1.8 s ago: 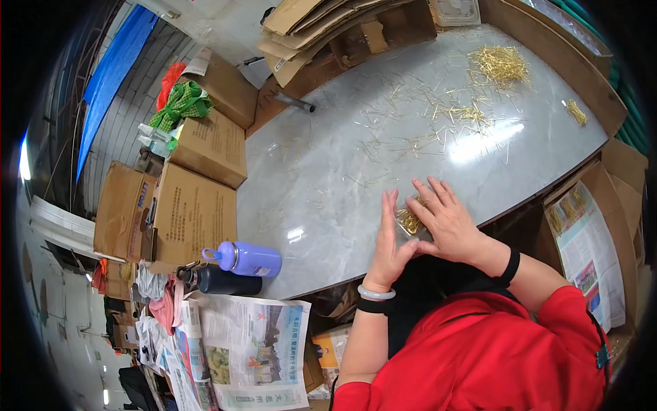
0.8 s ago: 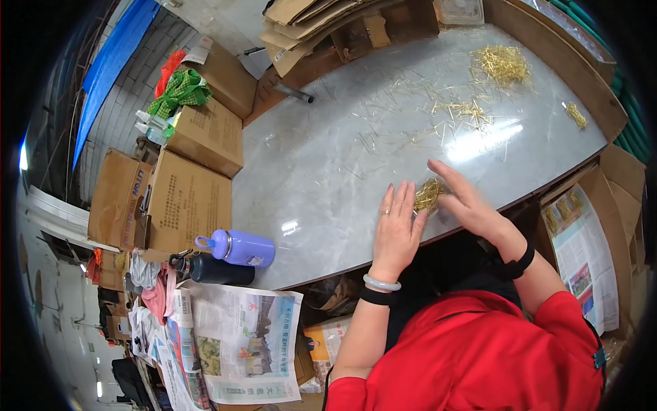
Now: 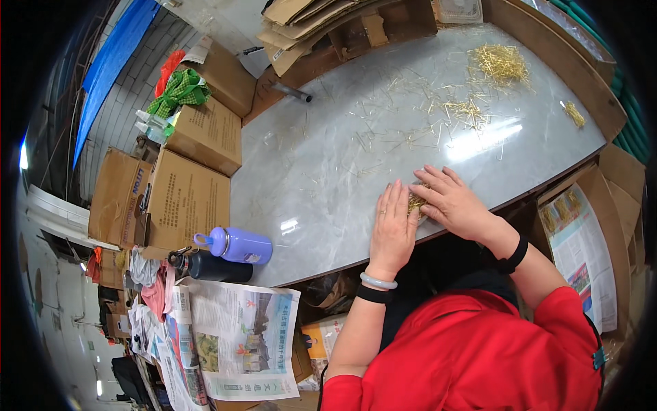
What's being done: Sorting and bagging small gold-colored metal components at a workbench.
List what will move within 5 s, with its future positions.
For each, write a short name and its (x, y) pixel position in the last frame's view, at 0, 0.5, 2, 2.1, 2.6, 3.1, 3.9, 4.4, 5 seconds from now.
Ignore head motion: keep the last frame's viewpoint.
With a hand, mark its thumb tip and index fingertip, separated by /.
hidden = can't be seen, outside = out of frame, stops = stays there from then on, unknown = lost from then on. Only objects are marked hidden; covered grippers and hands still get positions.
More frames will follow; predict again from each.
clear plastic tray filled with gold pins: (417, 203) (422, 195) (424, 194) (427, 195) (434, 200) (439, 210) (439, 209) (440, 204) (430, 201)
left hand: (416, 211)/(404, 187) (412, 211)/(402, 188) (413, 213)/(392, 183) (414, 211)/(397, 182) (428, 218)/(413, 188) (440, 233)/(417, 199) (434, 228)/(421, 200) (433, 224)/(419, 198) (400, 223)/(394, 193)
right hand: (422, 210)/(413, 186) (428, 224)/(415, 199) (432, 207)/(420, 178) (433, 213)/(419, 177) (439, 210)/(435, 163) (455, 192)/(450, 175) (454, 206)/(451, 199) (460, 199)/(457, 178) (438, 218)/(430, 189)

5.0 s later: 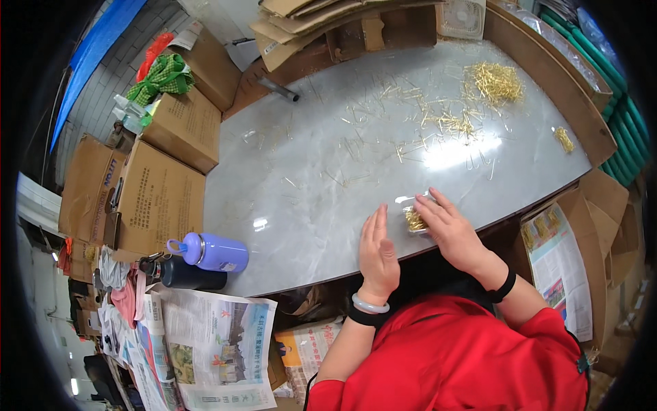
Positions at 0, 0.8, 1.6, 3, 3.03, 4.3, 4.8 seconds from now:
clear plastic tray filled with gold pins: (417, 216) (423, 215) (417, 216) (368, 214) (368, 213) (362, 206) (362, 206)
small bunch of loose gold pins: hidden hidden hidden (424, 204) (423, 207) (423, 213) (415, 221)
left hand: (389, 239)/(382, 206) (361, 236)/(364, 211) (414, 235)/(399, 207) (368, 232)/(346, 204) (373, 238)/(353, 211) (416, 235)/(414, 207) (406, 236)/(407, 209)
right hand: (423, 233)/(417, 205) (429, 234)/(421, 203) (368, 206)/(352, 173) (430, 226)/(421, 210) (430, 228)/(421, 211) (444, 213)/(432, 189) (427, 229)/(413, 206)

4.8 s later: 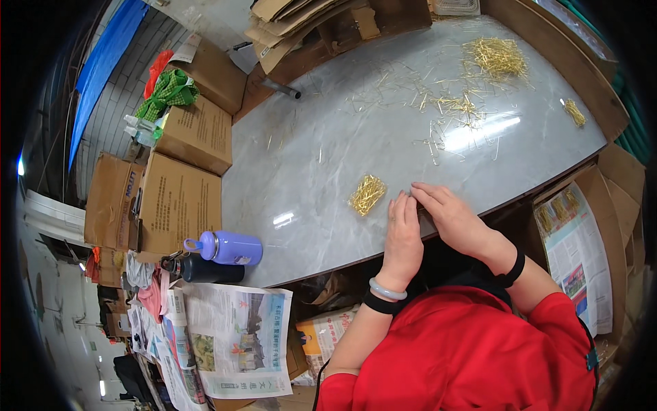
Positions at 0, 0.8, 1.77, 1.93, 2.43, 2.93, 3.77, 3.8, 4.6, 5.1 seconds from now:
clear plastic tray filled with gold pins: (366, 194) (368, 193) (406, 266) (406, 273) (396, 225) (400, 228) (413, 212) (413, 211) (409, 210) (405, 211)
small bunch of loose gold pins: (420, 207) (407, 220) hidden hidden hidden hidden hidden hidden hidden hidden
left hand: (412, 222)/(411, 195) (353, 204)/(356, 212) (397, 270)/(401, 273) (398, 275)/(402, 279) (385, 228)/(377, 204) (388, 230)/(385, 213) (408, 224)/(399, 203) (408, 224)/(399, 203) (403, 223)/(394, 203) (400, 224)/(389, 206)
right hand: (432, 214)/(415, 191) (422, 229)/(413, 204) (420, 283)/(409, 246) (421, 292)/(409, 258) (405, 246)/(399, 209) (408, 244)/(400, 210) (426, 231)/(422, 196) (425, 230)/(420, 199) (425, 216)/(423, 199) (411, 214)/(409, 193)

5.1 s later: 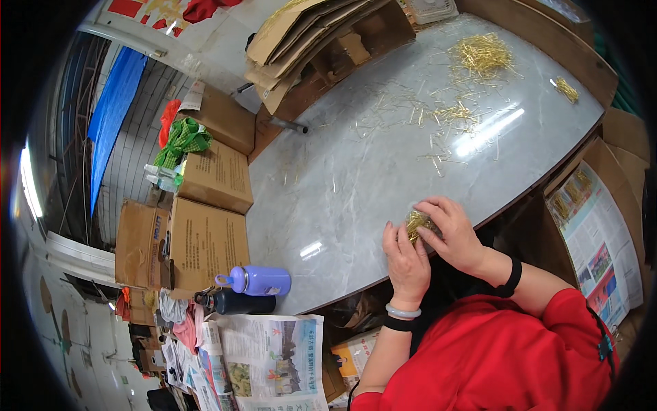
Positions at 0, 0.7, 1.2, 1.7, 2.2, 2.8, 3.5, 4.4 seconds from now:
clear plastic tray filled with gold pins: (418, 225) (394, 256) (407, 241) (412, 234) (418, 228) (422, 231) (427, 230) (438, 223)
left hand: (417, 238)/(403, 223) (387, 240)/(374, 211) (394, 245)/(385, 214) (441, 245)/(404, 210) (437, 244)/(397, 213) (448, 241)/(420, 207) (452, 246)/(402, 207) (440, 239)/(393, 211)
right hand: (425, 228)/(419, 207) (424, 250)/(411, 222) (442, 228)/(426, 208) (432, 234)/(423, 207) (440, 228)/(431, 202) (439, 231)/(432, 202) (435, 226)/(435, 198) (456, 220)/(455, 194)

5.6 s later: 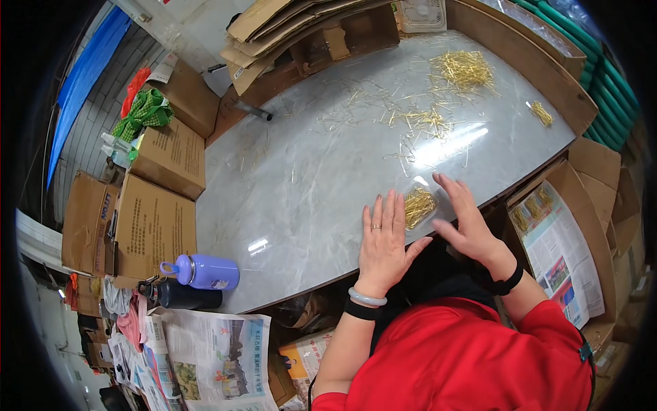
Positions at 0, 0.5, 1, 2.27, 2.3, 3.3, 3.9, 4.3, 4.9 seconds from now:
clear plastic tray filled with gold pins: (418, 207) (415, 210) (472, 176) (530, 120) stops
left hand: (427, 238)/(397, 193) (424, 237)/(398, 194) (396, 236)/(351, 196) (313, 245)/(281, 239) (314, 246)/(281, 239) (320, 252)/(311, 243) (321, 249)/(311, 240) (325, 253)/(312, 243) (319, 254)/(307, 245)
right hand: (432, 228)/(441, 174) (421, 219)/(417, 186) (472, 194)/(478, 168) (262, 162)/(249, 155) (255, 161)/(242, 155) (236, 236)/(222, 224) (294, 181)/(282, 169) (220, 155)/(224, 142) (287, 125)/(277, 112)

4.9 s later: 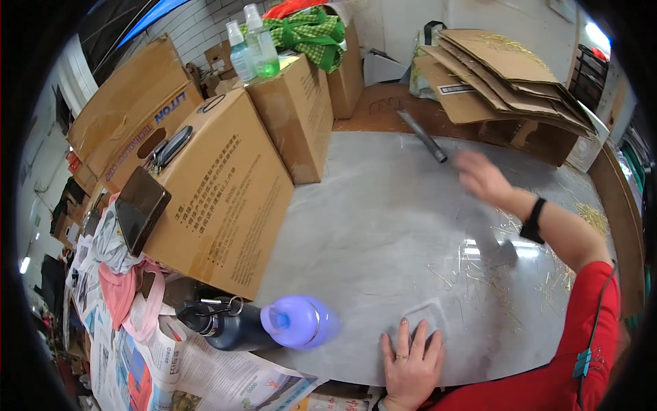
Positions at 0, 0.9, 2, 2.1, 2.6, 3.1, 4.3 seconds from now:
clear plastic tray: (424, 322) (409, 334) (440, 305) (446, 303) (477, 332) (480, 343) (481, 341)
small bunch of loose gold pins: (467, 272) (480, 316) (498, 324) (489, 332) (499, 347) (496, 353) (496, 351)
left hand: (443, 351)/(436, 336) (436, 344)/(434, 330) (463, 348)/(446, 305) (463, 345)/(452, 298) (474, 351)/(480, 313) (472, 352)/(477, 319) (477, 350)/(486, 321)
right hand: (461, 184)/(454, 160) (484, 327)/(474, 289) (482, 341)/(492, 317) (484, 342)/(484, 323) (492, 350)/(495, 337) (487, 358)/(494, 333) (493, 339)/(491, 329)

